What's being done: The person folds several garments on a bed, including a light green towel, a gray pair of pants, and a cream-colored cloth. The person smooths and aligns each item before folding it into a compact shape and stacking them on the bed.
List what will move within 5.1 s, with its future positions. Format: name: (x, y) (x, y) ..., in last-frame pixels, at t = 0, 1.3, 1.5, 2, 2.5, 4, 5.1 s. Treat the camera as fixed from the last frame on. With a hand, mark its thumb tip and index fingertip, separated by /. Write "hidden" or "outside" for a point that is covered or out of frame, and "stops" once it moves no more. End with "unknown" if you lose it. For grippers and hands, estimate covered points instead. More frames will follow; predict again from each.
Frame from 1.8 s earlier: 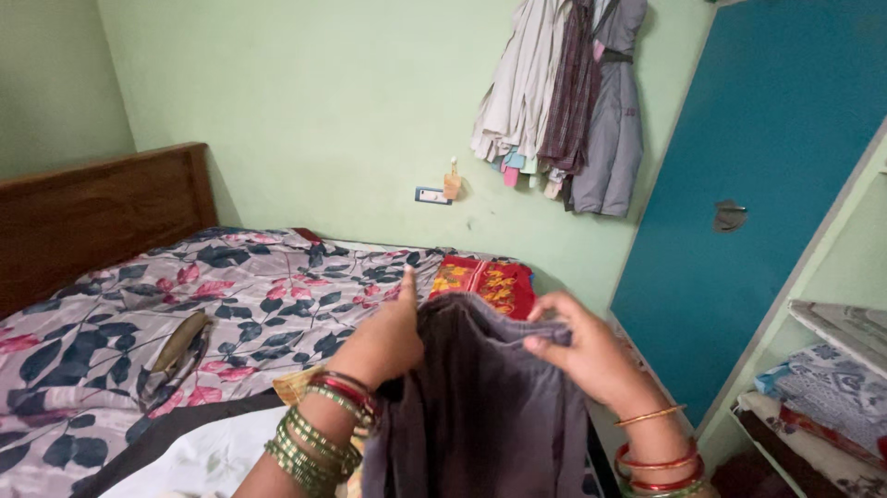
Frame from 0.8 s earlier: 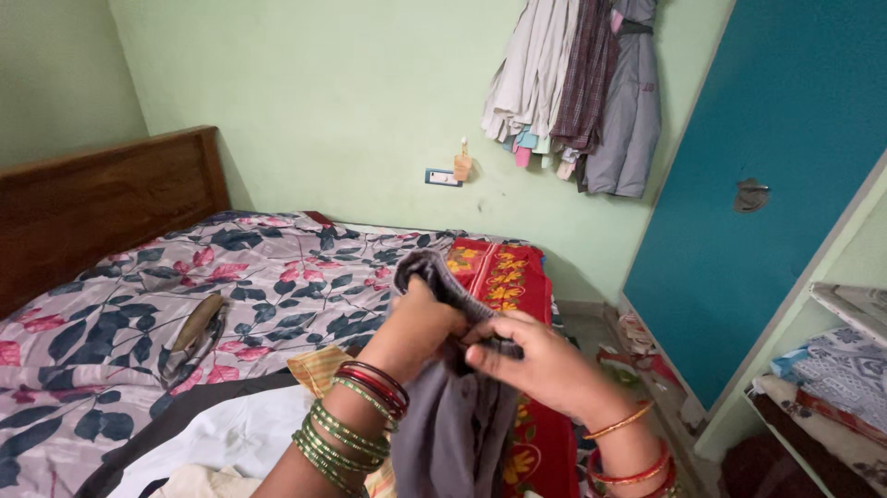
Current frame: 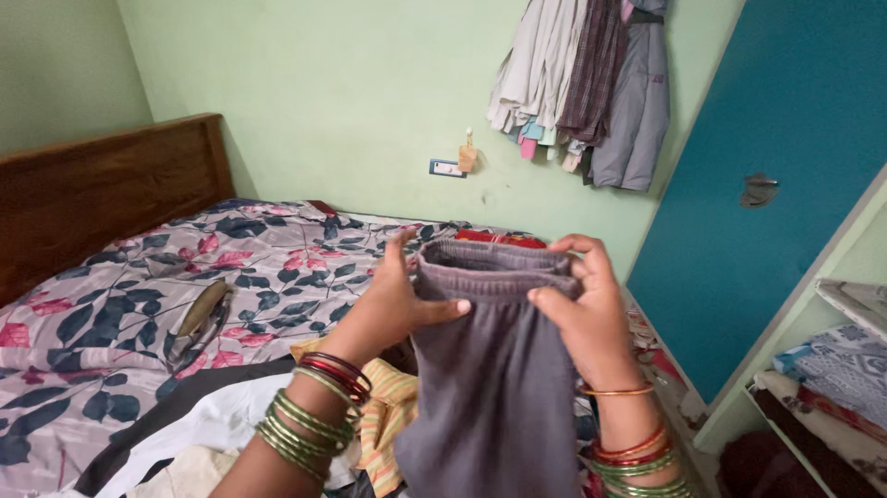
purple-gray pants: (492, 380) (559, 423) (566, 439) (563, 406) (623, 492) outside outside
left hand: (463, 311)/(406, 234) (547, 319)/(536, 312) (545, 333)/(521, 333) (563, 333)/(541, 303) (590, 492)/(580, 462) (564, 493)/(545, 467) outside
right hand: (537, 294)/(552, 251) (659, 303)/(637, 315) (638, 335)/(634, 333) (636, 356)/(649, 319) outside/(665, 466) outside/(627, 470) outside

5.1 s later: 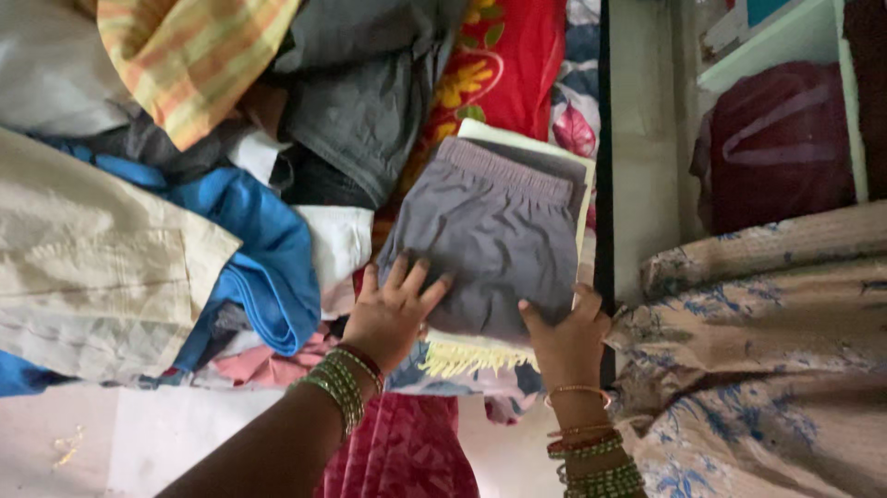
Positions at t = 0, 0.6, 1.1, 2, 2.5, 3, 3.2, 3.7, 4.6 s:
purple-gray pants: (485, 242) (492, 264) (508, 251) (563, 134) (593, 29) (513, 148) (509, 148) (533, 103) (516, 100)
dark gray drawstring pants: (367, 90) (367, 90) (367, 90) (367, 90) (367, 90) (367, 90) (367, 90) (367, 90) (350, 65)
left hand: (428, 326)/(451, 267) (411, 302)/(426, 286) (406, 233)/(419, 206) (438, 53)/(465, 30) outside (428, 181)/(438, 169) (439, 168)/(445, 161) (472, 153)/(475, 118) (347, 129)/(340, 135)
right hand: (522, 310)/(583, 285) (541, 338)/(557, 321) (586, 299)/(578, 295) (695, 141)/(669, 154) (684, 75)/(674, 81) (573, 220)/(598, 222) (558, 211)/(587, 188) (546, 177)/(589, 149) (391, 144)/(386, 132)

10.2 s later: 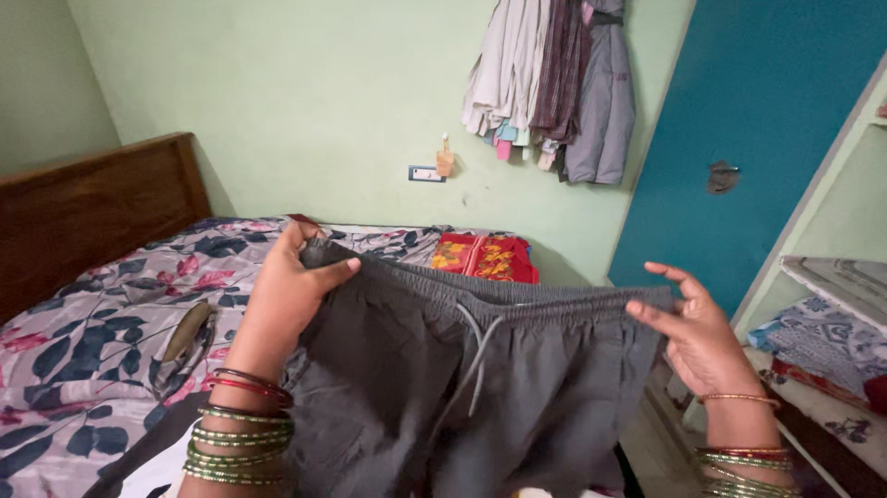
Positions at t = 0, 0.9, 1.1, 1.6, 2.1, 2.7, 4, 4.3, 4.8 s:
dark gray drawstring pants: (464, 394) (468, 410) (468, 403) (494, 384) (535, 365) (476, 384) (521, 403) (516, 402) (544, 412)
left hand: (358, 264)/(331, 245) (463, 305)/(437, 251) (463, 304)/(443, 245) (464, 334)/(462, 253) (479, 340)/(447, 257) (509, 330)/(490, 271) (515, 319)/(505, 289) (522, 315)/(504, 285) (503, 390)/(488, 332)
right hand: (636, 306)/(644, 267) (468, 294)/(482, 264) (473, 287)/(481, 269) (506, 300)/(518, 259) (589, 273)/(589, 242) (510, 345)/(540, 256) (570, 313)/(586, 290) (531, 334)/(557, 273) (579, 304)/(598, 313)

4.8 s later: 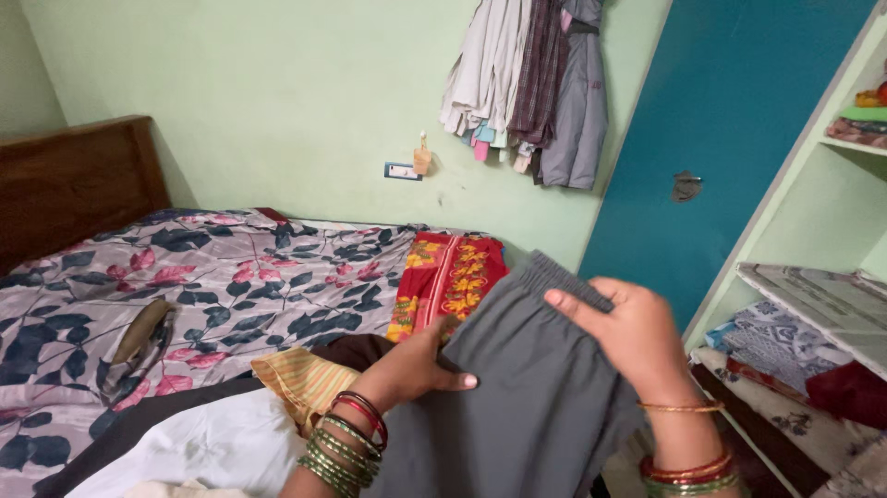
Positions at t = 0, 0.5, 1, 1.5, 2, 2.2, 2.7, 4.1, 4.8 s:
dark gray drawstring pants: (513, 401) (496, 386) (441, 412) (448, 376) (461, 382) (459, 389) (461, 406) (448, 449) (511, 405)
left hand: (473, 380)/(460, 322) (487, 344)/(495, 343) (434, 301)/(440, 307) (405, 242)/(421, 248) (398, 251)/(408, 269) (399, 263)/(380, 271) (411, 342)/(422, 299) (424, 322)/(414, 299) (506, 338)/(502, 285)
right hand: (549, 294)/(567, 304) (571, 293)/(605, 277) (517, 381)/(527, 397) (555, 301)/(512, 306) (544, 305)/(512, 313) (547, 310)/(559, 281) (530, 370)/(536, 316) (496, 451)/(484, 417) (544, 386)/(533, 377)

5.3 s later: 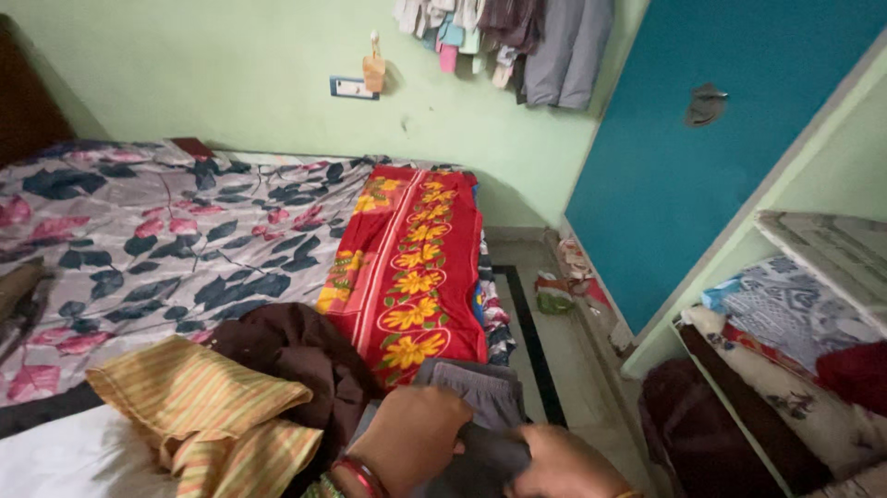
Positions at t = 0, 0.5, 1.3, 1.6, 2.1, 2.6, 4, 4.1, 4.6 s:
dark gray drawstring pants: (478, 463) (494, 330) (490, 394) (499, 409) stops
yellow striped garment: (208, 422) (208, 422) (208, 422) (208, 422) (208, 422) (208, 422) (194, 417) (186, 416) (110, 429)
left hand: (463, 451)/(461, 428) (467, 339)/(482, 322) (467, 411)/(473, 392) (495, 418)/(484, 371) (498, 426)/(485, 373) (463, 453)/(453, 412) outside outside outside
right hand: (506, 472)/(500, 454) (547, 356)/(530, 325) (521, 403)/(508, 381) (489, 400)/(499, 362) (489, 408)/(513, 360) (470, 416)/(479, 381) outside (279, 483)/(287, 461) outside

